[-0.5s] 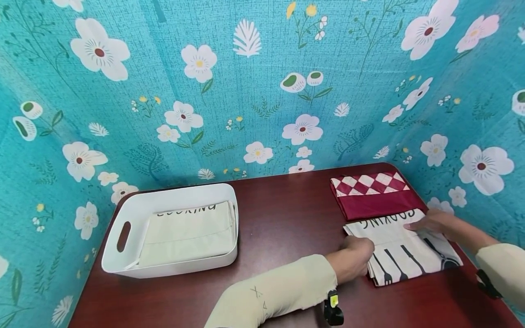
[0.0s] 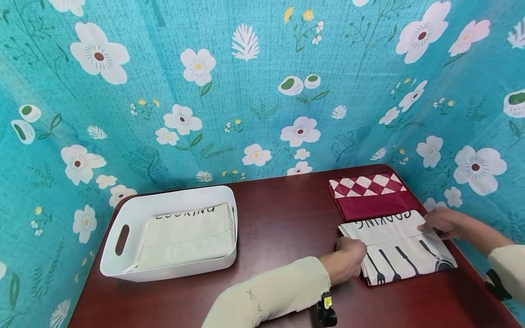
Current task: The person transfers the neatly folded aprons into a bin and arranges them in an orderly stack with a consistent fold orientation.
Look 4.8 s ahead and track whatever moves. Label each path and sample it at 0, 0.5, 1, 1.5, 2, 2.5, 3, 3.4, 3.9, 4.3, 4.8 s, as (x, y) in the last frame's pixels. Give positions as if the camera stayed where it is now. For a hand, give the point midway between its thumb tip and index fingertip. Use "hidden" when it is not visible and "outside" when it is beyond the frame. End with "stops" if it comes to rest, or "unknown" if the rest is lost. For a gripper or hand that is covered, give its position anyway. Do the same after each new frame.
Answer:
folded cream apron with black utensil print: (399, 243) (389, 242) (377, 236) (361, 228) (343, 221) (332, 219) (325, 218) (316, 217) (305, 215) (293, 213) (276, 214)

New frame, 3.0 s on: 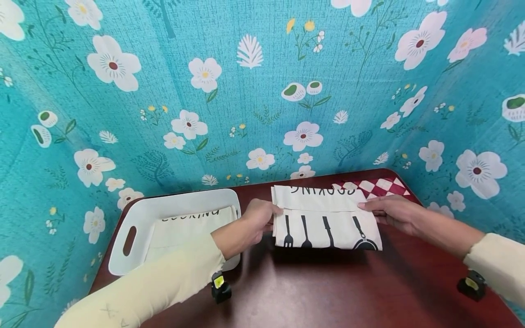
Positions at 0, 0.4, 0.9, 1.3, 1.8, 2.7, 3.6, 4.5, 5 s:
folded cream apron with black utensil print: (325, 217) (317, 215) (305, 213) (295, 211) (281, 212) (262, 211) (241, 216) (224, 220) (215, 222)
left hand: (285, 210) (276, 208) (264, 209) (254, 206) (239, 209) (219, 206) (196, 214) (179, 219) (169, 219)
right hand: (364, 203) (360, 200) (348, 198) (338, 193) (325, 192) (306, 193) (285, 197) (269, 204) (262, 204)

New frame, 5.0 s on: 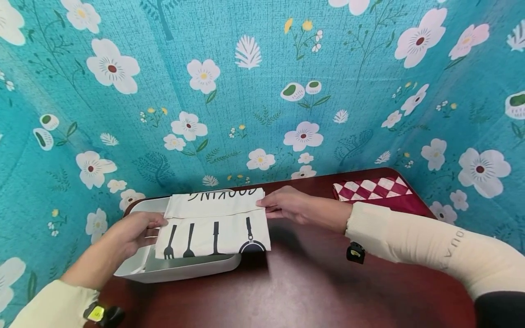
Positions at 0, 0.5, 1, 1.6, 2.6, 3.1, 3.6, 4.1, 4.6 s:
folded cream apron with black utensil print: (215, 223) (202, 226) (189, 226) (182, 226) (181, 226) (179, 226) (189, 240) stops
left hand: (169, 221) (156, 223) (143, 224) (136, 226) (136, 226) (135, 226) (129, 220) (154, 216) (216, 207)
right hand: (261, 204) (250, 206) (239, 207) (231, 207) (230, 207) (229, 207) (235, 199) (242, 193) (273, 181)

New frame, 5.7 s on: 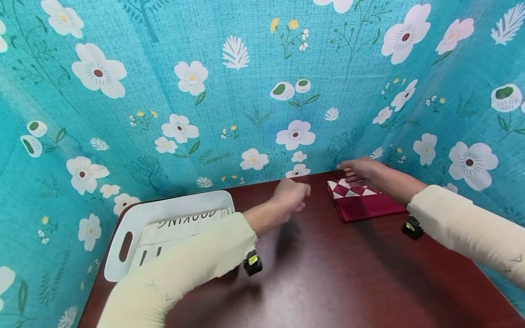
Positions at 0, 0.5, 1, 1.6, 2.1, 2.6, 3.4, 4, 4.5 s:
folded red apron with white diamond pattern: (368, 200) (368, 200) (368, 200) (374, 195) (371, 198) (365, 202) (365, 207) (363, 197) (359, 191)
left hand: (311, 194) (326, 190) (354, 206) (347, 203) (347, 209) (343, 207) (341, 208) (333, 200) (327, 192)
right hand: (347, 167) (384, 166) (399, 174) (402, 184) (402, 187) (396, 188) (398, 196) (398, 186) (395, 180)

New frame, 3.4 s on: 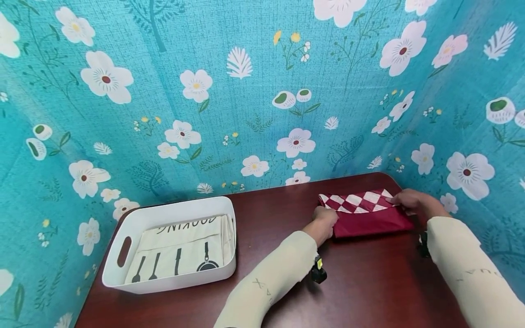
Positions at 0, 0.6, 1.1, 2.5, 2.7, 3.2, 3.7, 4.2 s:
folded red apron with white diamond pattern: (364, 213) (363, 204) (359, 197) (338, 189) (332, 191) (320, 193) (311, 195) (305, 197)
left hand: (341, 215) (333, 207) (327, 199) (303, 189) (297, 191) (285, 196) (277, 199) (270, 201)
right hand: (397, 204) (397, 194) (394, 188) (375, 181) (370, 182) (359, 184) (351, 184) (344, 184)

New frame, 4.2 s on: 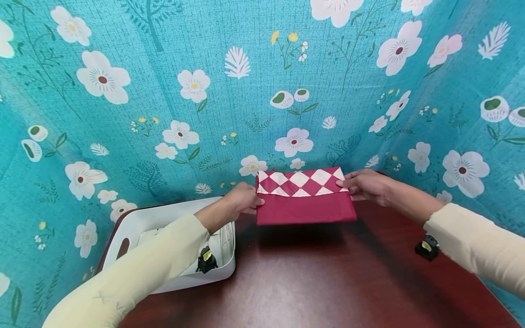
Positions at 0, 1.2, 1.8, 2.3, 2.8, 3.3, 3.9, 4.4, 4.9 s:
folded red apron with white diamond pattern: (304, 196) (286, 201) (275, 204) (264, 207) (255, 209) (246, 213) (225, 222) (203, 229) (187, 230)
left hand: (269, 201) (250, 203) (239, 205) (226, 207) (217, 209) (206, 214) (185, 225) (162, 233) (142, 232)
right hand: (342, 183) (325, 185) (315, 188) (304, 191) (297, 192) (287, 196) (269, 204) (251, 208) (237, 209)

